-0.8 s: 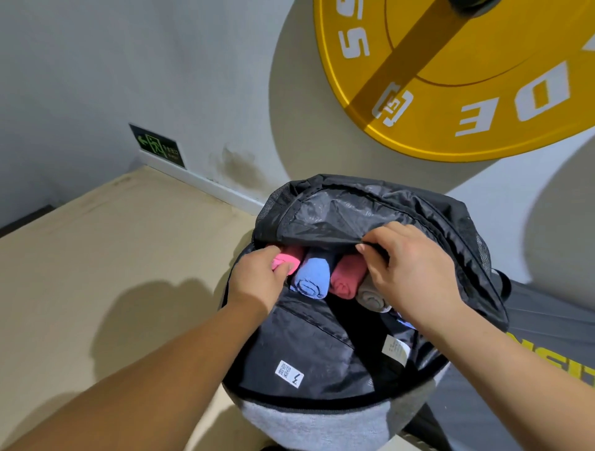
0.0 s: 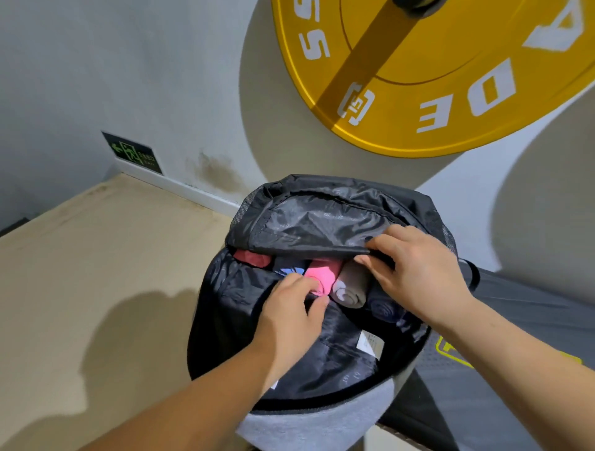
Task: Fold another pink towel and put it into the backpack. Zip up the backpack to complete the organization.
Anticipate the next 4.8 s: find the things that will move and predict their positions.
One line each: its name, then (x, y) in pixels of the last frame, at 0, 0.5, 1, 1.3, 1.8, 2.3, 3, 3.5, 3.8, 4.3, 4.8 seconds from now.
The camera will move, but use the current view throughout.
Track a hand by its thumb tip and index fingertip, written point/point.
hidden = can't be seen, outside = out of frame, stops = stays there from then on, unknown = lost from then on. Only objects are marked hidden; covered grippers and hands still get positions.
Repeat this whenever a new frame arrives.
grey and black backpack: (321, 298) (323, 297) (322, 300) (330, 318) (326, 312) (332, 313) (337, 308) (323, 312) (317, 322) (333, 315) (323, 323)
left hand: (323, 298)/(320, 292) (390, 338)/(387, 304) (355, 340)/(361, 311) (260, 309)/(266, 297) (228, 312)/(201, 303) (233, 352)/(227, 350) (213, 279)/(224, 279) (201, 414)/(174, 437) (208, 392)/(200, 417) (229, 366)/(222, 384) (198, 345)/(194, 337)
right hand: (360, 257)/(370, 253) (381, 247)/(383, 247) (405, 236)/(426, 219) (413, 271)/(381, 239) (304, 405)/(303, 339) (265, 358)/(275, 294) (218, 315)/(221, 266) (226, 311)/(229, 278) (208, 422)/(199, 398) (229, 404)/(229, 409) (329, 425)/(332, 444)

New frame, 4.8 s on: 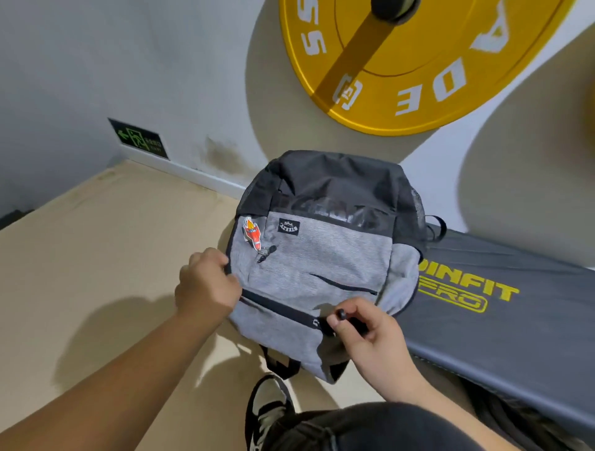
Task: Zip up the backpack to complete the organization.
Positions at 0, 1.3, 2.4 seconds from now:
grey and black backpack: (325, 256) (344, 253) (328, 252)
left hand: (231, 278)/(228, 273) (394, 305)/(377, 306) (360, 307)/(345, 277)
right hand: (332, 319)/(334, 326) (412, 305)/(418, 313) (424, 258)/(423, 266)

